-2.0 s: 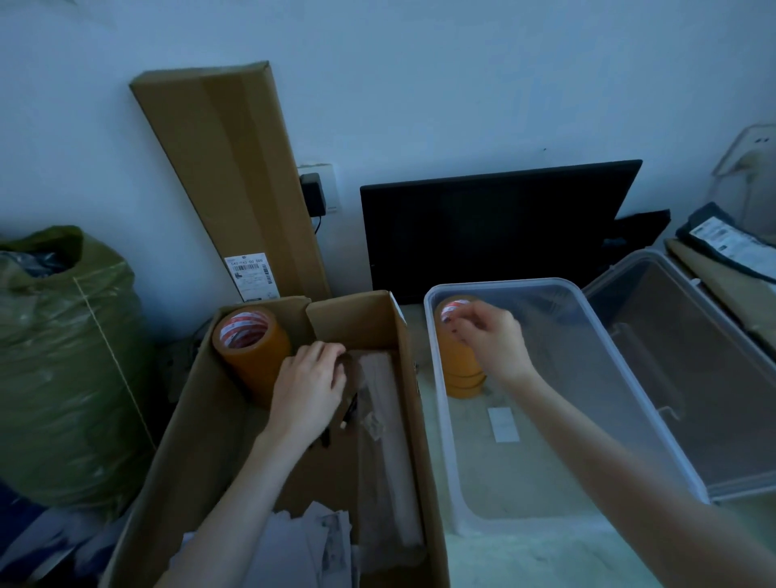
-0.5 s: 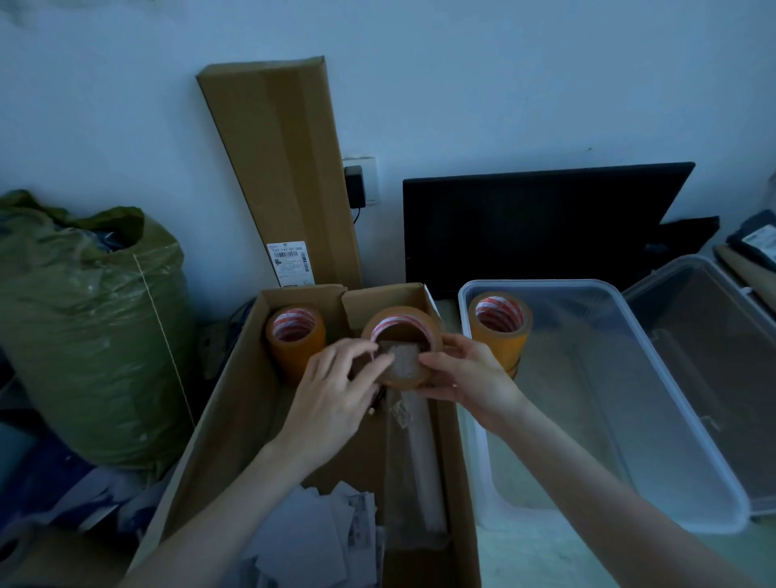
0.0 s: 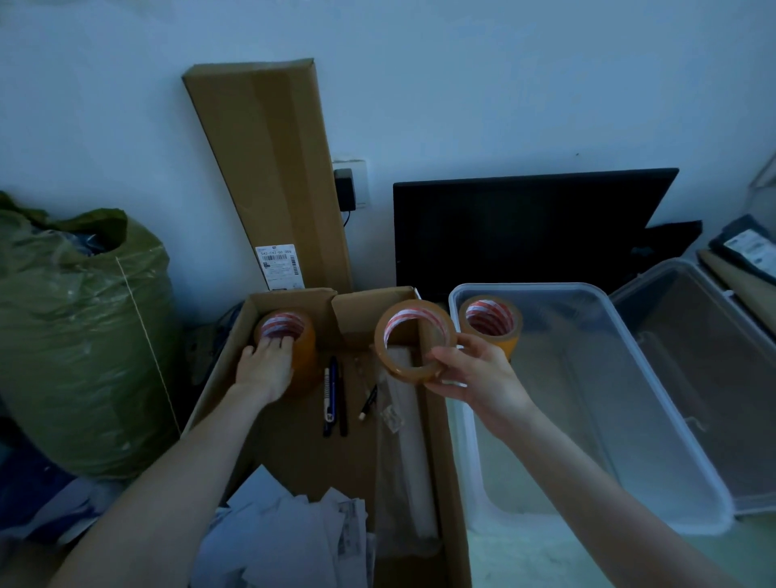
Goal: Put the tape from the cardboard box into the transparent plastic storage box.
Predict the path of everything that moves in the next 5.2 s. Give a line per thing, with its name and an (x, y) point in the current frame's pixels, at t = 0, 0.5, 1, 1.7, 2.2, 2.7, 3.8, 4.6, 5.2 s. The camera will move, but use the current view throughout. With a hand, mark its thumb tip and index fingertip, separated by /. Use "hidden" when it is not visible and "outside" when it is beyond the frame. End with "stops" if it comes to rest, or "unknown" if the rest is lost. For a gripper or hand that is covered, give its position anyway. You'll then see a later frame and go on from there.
roll of tan packing tape: (415, 342) (446, 342) (511, 395) (496, 444) stops
roll of tan packing tape: (284, 333) (316, 337) (397, 334) (424, 357) (481, 368) (524, 381) (495, 414) (496, 428) (496, 428)
roll of tan packing tape: (302, 360) (302, 360) (302, 360) (302, 360) (302, 360) (302, 360) (302, 360) (302, 360) (284, 346)
left hand: (294, 364)/(292, 333) (312, 366)/(321, 343) (375, 380)/(391, 356) (402, 411)/(421, 381) (435, 423)/(471, 401) (469, 394)/(477, 380) (424, 388)/(436, 378) (335, 352)/(338, 338) (286, 374)/(293, 347)
right hand: (434, 351)/(435, 338) (469, 355)/(462, 345) (536, 401)/(527, 395) (520, 401)/(509, 395) (489, 367)/(495, 344) (542, 362)/(537, 378) (518, 410)/(506, 393) (459, 345)/(453, 339) (413, 355)/(405, 350)

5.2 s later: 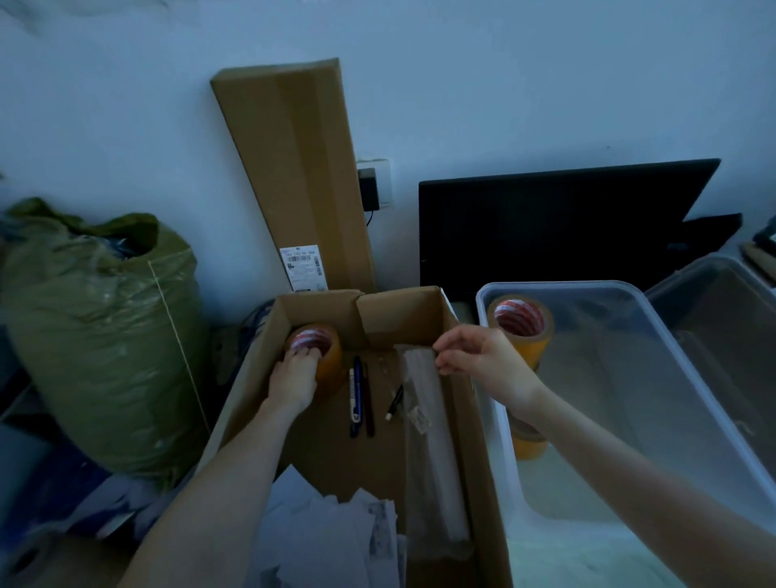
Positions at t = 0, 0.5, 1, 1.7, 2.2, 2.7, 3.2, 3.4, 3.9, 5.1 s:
roll of tan packing tape: (313, 347) (367, 352) (420, 355) (432, 347) (447, 345) (528, 356) (533, 400) (528, 400) (531, 424) (531, 424)
roll of tan packing tape: (326, 375) (326, 375) (326, 375) (316, 356) (355, 347) (421, 332) (449, 348) (450, 351) (482, 359) (539, 396)
left hand: (312, 375)/(318, 348) (336, 400)/(361, 375) (362, 377)/(374, 347) (325, 371)/(322, 359) unknown
right hand: (444, 356)/(437, 352) (429, 351)/(428, 339) (439, 348)/(438, 336) (452, 339)/(451, 328) (469, 338)/(468, 326) (551, 342)/(542, 345) (541, 373)/(540, 387) (542, 378)/(539, 383) (550, 340)/(540, 334) (555, 374)/(542, 362)

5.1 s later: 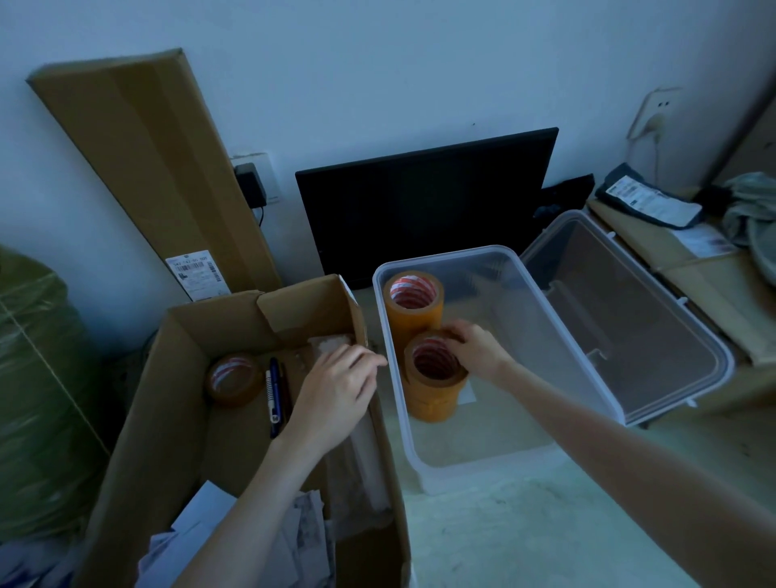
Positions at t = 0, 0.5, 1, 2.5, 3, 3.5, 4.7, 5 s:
roll of tan packing tape: (234, 379) (234, 379) (234, 379) (379, 335) (434, 341) (425, 346) (434, 343) (434, 343)
left hand: (373, 368)/(386, 363) (309, 356)/(320, 347) (233, 376)/(233, 358) (359, 382)/(379, 359) (428, 379)/(444, 360) (439, 381)/(431, 352) (265, 406)/(250, 399) (290, 408)/(261, 404)
right hand: (447, 338)/(437, 329) (395, 317)/(388, 313) (320, 329)/(309, 327) (403, 323)/(403, 313) (463, 335)/(455, 331) (464, 332)/(444, 332) (351, 358)/(339, 358) (334, 355)/(321, 354)

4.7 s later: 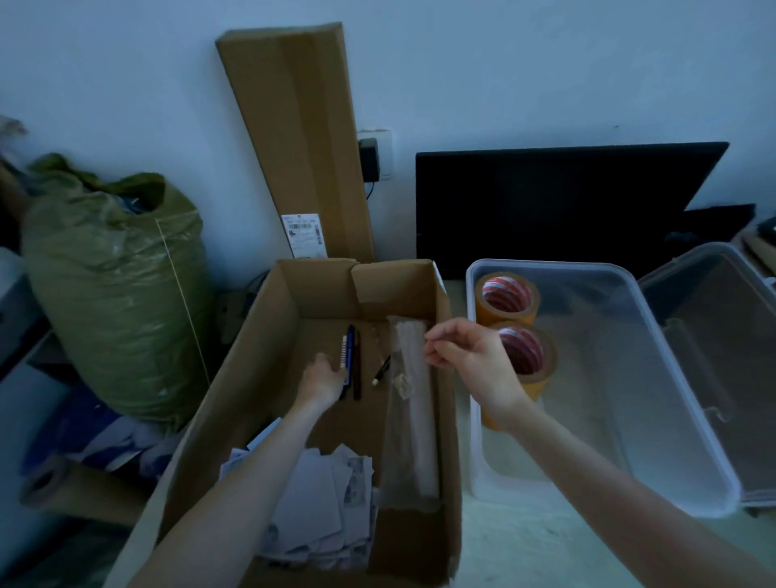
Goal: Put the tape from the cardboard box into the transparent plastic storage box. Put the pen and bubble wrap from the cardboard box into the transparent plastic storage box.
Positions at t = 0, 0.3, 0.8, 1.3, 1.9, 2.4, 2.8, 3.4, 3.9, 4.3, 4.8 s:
bunch of blue and black marker pens: (350, 361) (350, 359) (343, 358) (393, 323) (482, 348) (486, 359) (492, 357) (587, 351) (552, 376) (542, 383) (542, 383)
pair of clear and black pens: (381, 369) (381, 369) (381, 369) (381, 369) (381, 369) (381, 369) (378, 355) (425, 305) (465, 290) (476, 296) (581, 333)
left hand: (342, 367)/(329, 357) (360, 375)/(334, 365) (345, 380)/(335, 381) (393, 359)/(401, 354) (415, 397)/(414, 390) (388, 365)/(364, 358) (370, 371)/(363, 370) (413, 333)/(428, 340) (448, 323)/(462, 330) (459, 326)/(473, 335) (543, 356)/(558, 370)
right hand: (438, 344)/(428, 341) (421, 338)/(410, 333) (425, 331)/(416, 328) (418, 325)/(415, 322) (495, 304)/(493, 304) (477, 301)/(479, 310) (473, 307)/(480, 309) (557, 315)/(567, 322) (547, 355)/(551, 357) (560, 327)/(554, 336) (583, 307)/(572, 304)

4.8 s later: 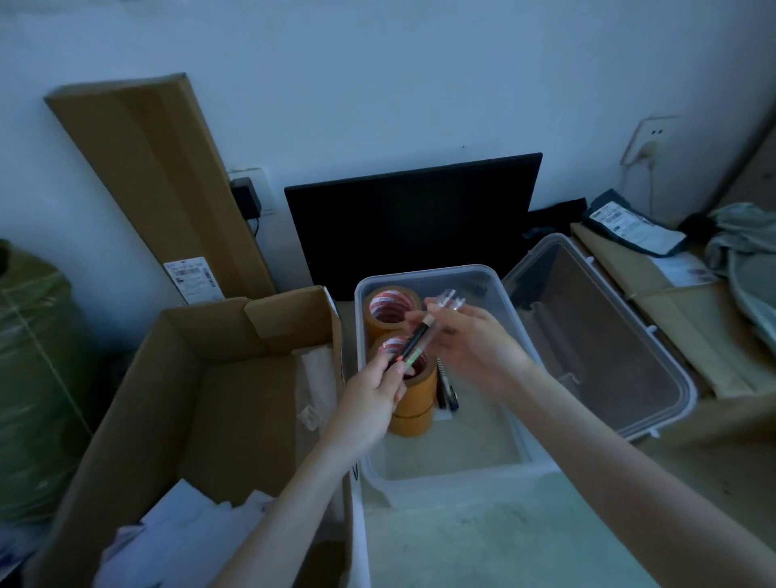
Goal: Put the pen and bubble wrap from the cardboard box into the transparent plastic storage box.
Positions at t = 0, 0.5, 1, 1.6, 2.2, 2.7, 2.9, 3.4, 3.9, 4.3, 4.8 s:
pair of clear and black pens: (423, 332) (462, 353) (450, 374) (450, 374) hidden hidden hidden hidden hidden hidden hidden
long pack of white bubble wrap: (318, 418) (318, 418) (318, 418) (318, 418) (318, 418) (322, 435) (308, 434) (283, 373) (432, 346) (486, 378) (476, 388)
left hand: (403, 359)/(418, 369) (382, 362)/(397, 372) (353, 362)/(366, 367) (320, 370)/(336, 372) (314, 445)/(317, 445) (307, 448)/(303, 452) (294, 431)/(302, 433) (264, 368)/(281, 359) (397, 353)/(403, 342) (385, 363)/(392, 353) (374, 367)/(381, 361)
right hand: (430, 308)/(420, 307) (444, 323)/(445, 328) (454, 322)/(446, 344) (450, 311)/(439, 313) (371, 391)/(360, 390) (376, 398)/(364, 397) (373, 393)/(360, 391) (360, 363)/(355, 351) (433, 327)/(430, 317) (474, 357)/(481, 348) (483, 367)/(493, 343)

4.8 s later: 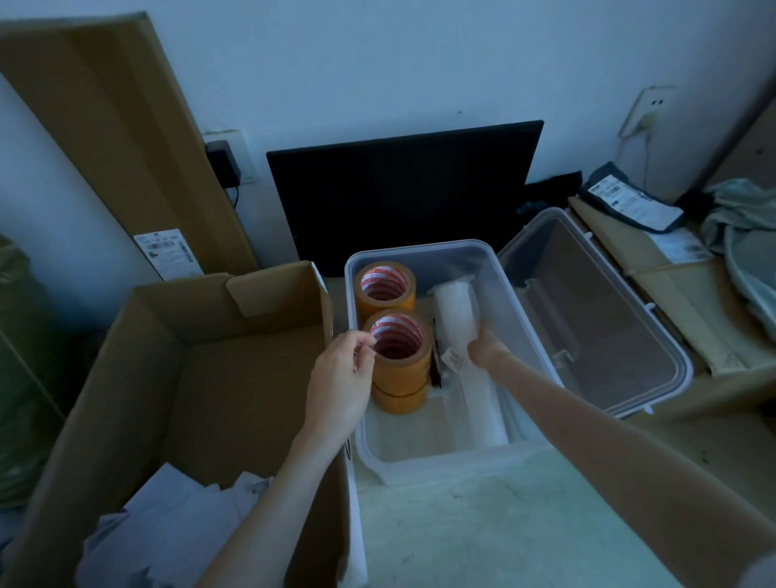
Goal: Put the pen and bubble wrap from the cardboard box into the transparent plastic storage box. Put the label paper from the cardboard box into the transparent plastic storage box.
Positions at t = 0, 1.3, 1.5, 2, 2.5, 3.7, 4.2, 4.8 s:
long pack of white bubble wrap: (469, 366) (450, 377) stops
white shipping label: hidden (191, 553) (191, 553) (214, 554) (185, 450) (247, 448) (252, 435) (251, 433)
small bunch of white shipping labels: hidden hidden hidden hidden (173, 560) (214, 538) (198, 508) (191, 454)
left hand: (369, 347)/(377, 340) (181, 510)/(185, 481) (211, 537)/(213, 493) (214, 533)/(215, 514) (182, 457)/(193, 444) (230, 565)/(230, 509) (180, 481)/(183, 479) (138, 455)/(134, 448)
right hand: (478, 345)/(488, 320) (225, 462)/(213, 449) (241, 455)/(232, 442) (274, 436)/(259, 427) (249, 424)/(246, 431) (297, 424)/(285, 422) (300, 416)/(294, 414) (292, 418)/(286, 413)

